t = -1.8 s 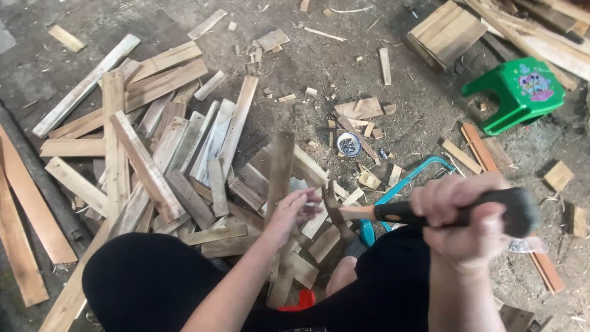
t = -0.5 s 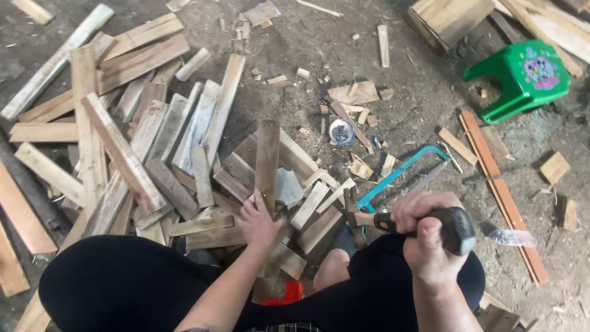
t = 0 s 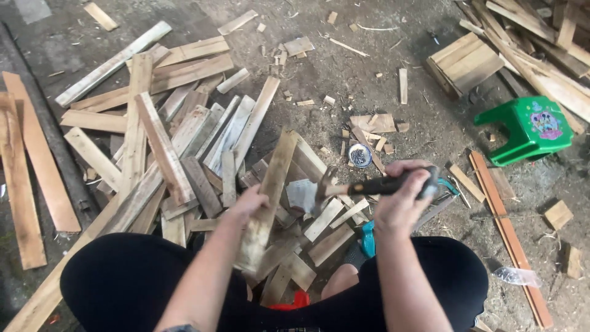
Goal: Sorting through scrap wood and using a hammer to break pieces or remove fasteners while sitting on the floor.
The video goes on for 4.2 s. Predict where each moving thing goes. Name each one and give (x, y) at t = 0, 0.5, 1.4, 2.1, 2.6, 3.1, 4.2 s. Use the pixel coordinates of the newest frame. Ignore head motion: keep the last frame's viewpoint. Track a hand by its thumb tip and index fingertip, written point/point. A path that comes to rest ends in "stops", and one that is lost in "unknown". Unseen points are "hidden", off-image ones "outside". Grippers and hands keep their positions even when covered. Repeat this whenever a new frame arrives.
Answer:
claw hammer with black grip: (369, 187) (324, 194) (334, 195) (333, 181) (328, 176) (323, 177) (314, 197)
long brown wooden plank: (267, 201) (231, 185) (244, 189) (255, 181) (254, 178) (250, 176) (247, 177)
left hand: (275, 206)/(269, 187) (226, 186)/(221, 184) (250, 178)/(238, 191) (251, 176)/(239, 185) (249, 173)/(238, 184) (250, 165)/(238, 178) (251, 164)/(237, 174)
right hand: (431, 170)/(409, 167) (402, 174)/(353, 177) (331, 191)/(346, 178) (333, 170)/(345, 155) (325, 168)/(341, 150) (316, 176)/(331, 153) (308, 191)/(315, 172)

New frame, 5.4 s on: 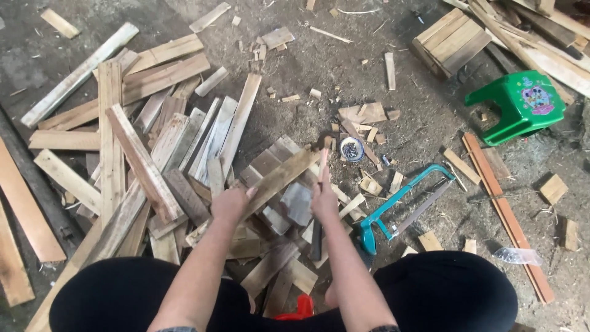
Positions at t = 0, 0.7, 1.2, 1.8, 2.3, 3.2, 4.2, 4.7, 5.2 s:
claw hammer with black grip: (321, 194) (328, 184) (329, 186) (325, 173) (319, 185) (493, 170) (456, 133) (412, 176) (350, 228)
long brown wooden plank: (256, 196) (259, 195) (261, 193) (259, 193) (262, 195) (301, 203) (303, 227) (288, 232) (281, 231)
left hand: (254, 189)/(240, 203) (254, 191)/(242, 205) (254, 191)/(242, 205) (254, 192)/(240, 206) (262, 201)/(240, 197) (289, 226)/(300, 236) (284, 264)/(296, 270) (278, 265)/(289, 266) (272, 257)/(285, 263)
right hand: (319, 179)/(328, 162) (325, 175)/(333, 157) (324, 179)/(331, 160) (320, 170)/(330, 151) (315, 179)/(317, 164) (524, 116)/(518, 136) (521, 77)/(487, 90) (450, 148)/(426, 164) (336, 209)/(336, 217)

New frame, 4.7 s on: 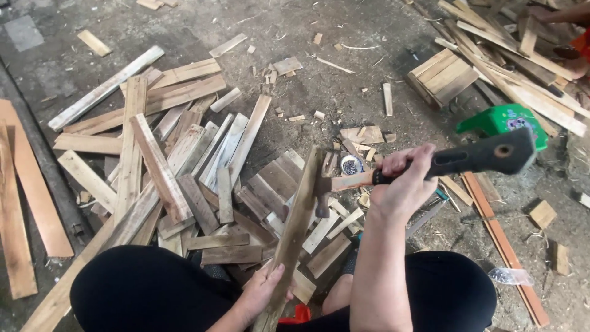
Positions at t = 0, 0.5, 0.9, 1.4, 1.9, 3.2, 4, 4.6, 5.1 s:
claw hammer with black grip: (406, 172) (353, 216) (419, 156) (419, 146) (421, 148) (413, 169) (398, 202) (477, 213) (471, 198)
long brown wooden plank: (293, 235) (286, 234) (298, 229) (300, 230) (298, 231) (301, 236) (290, 213) (283, 191) (283, 191)
left hand: (282, 264)/(293, 268) (277, 258)/(288, 266) (283, 262)/(294, 265) (286, 260)/(297, 263) (285, 258)/(296, 262) (288, 265)/(296, 272) (292, 215)/(284, 210) (348, 214)/(350, 218) (355, 148)/(353, 154)
right hand: (435, 147)/(417, 161) (341, 200)/(341, 205) (453, 127)/(433, 147) (452, 112)/(433, 132) (452, 108)/(434, 131) (445, 142)/(427, 159) (426, 178)/(403, 195) (515, 197)/(485, 212) (482, 189)/(464, 206)

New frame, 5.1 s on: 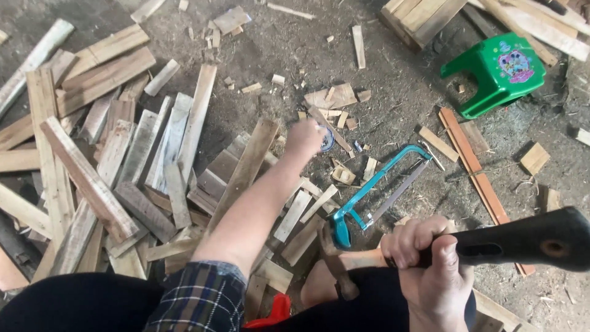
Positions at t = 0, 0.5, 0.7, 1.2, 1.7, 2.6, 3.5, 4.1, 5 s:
claw hammer with black grip: (433, 251) (407, 247) (399, 247) (383, 256) (368, 257) (345, 226) (424, 226) (362, 257) outside
long brown wooden plank: (240, 184) (244, 181) (233, 175) (147, 156) (145, 161) (259, 201) (295, 186) (274, 260) (267, 262)
left hand: (316, 132)/(315, 139) (254, 193)/(235, 181) (244, 170)/(226, 166) (119, 135)/(134, 145) (115, 157)/(141, 151) (262, 186)/(261, 193) (279, 251)/(294, 244) (262, 315)/(297, 312) outside/(289, 323)
right hand: (448, 244)/(426, 256) (399, 227)/(402, 241) (397, 222)/(390, 239) (399, 224)/(380, 248) (376, 228)/(365, 249) (364, 179)/(337, 211) (524, 211)/(461, 203) (355, 229)/(362, 239) outside

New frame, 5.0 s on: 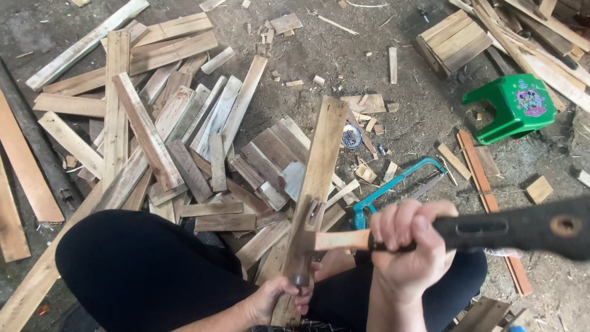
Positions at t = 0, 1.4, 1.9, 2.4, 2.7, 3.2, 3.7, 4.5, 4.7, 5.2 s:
claw hammer with black grip: (415, 236) (396, 222) (393, 247) (384, 254) (377, 243) (352, 239) (350, 237) (365, 264) (359, 264) (343, 269)
long brown wooden plank: (311, 205) (314, 204) (313, 216) (308, 218) (299, 222) (297, 221) (294, 215) (300, 219) (296, 221) (260, 232)
left hand: (292, 291)/(318, 268) (285, 255)/(308, 289) (285, 260)/(316, 278) (282, 258)/(309, 270) (274, 240)/(287, 237) (321, 117)/(301, 123) (317, 117)/(297, 122) (315, 116)/(297, 121) (313, 119)/(294, 122) (237, 153)/(231, 153)
right hand: (420, 222)/(423, 228) (466, 180)/(459, 199) (435, 222)/(445, 221) (423, 233)/(435, 234) (412, 215)/(419, 216) (385, 205)/(389, 215) (386, 206)/(392, 213) (395, 245)/(402, 251) (388, 248)/(396, 253) (368, 284)/(371, 293)

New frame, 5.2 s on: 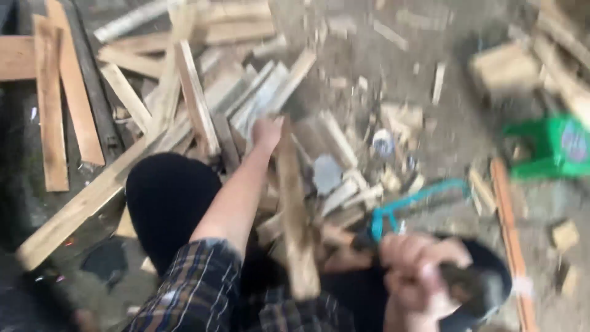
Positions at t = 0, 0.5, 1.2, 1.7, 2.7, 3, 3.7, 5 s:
claw hammer with black grip: (392, 255) (454, 224) (447, 218) (438, 213) (439, 195) (434, 190) (417, 197) (419, 191)
long brown wooden plank: (295, 207) (301, 210) (285, 137) (292, 131) stops
short pale wooden board: (289, 219) (289, 219) (289, 219) (289, 219) (289, 219) (289, 219) (280, 220) (282, 241)
small tan wood block: hidden hidden (319, 212) (318, 221) (317, 232) (318, 236) (315, 226) (319, 225)
left hand: (279, 127)/(273, 127) (293, 157)/(285, 145) (240, 132)/(241, 131) (314, 231)/(313, 234) (301, 265)/(301, 261) (306, 263)/(302, 261) (306, 238)/(311, 233) (309, 258)/(307, 256)
right hand: (419, 274)/(420, 285) (489, 234)/(518, 241) (503, 206)/(494, 228) (496, 203)/(484, 222) (480, 188)/(480, 201) (469, 186)/(471, 195) (463, 194)/(458, 212) (444, 184)/(450, 192)

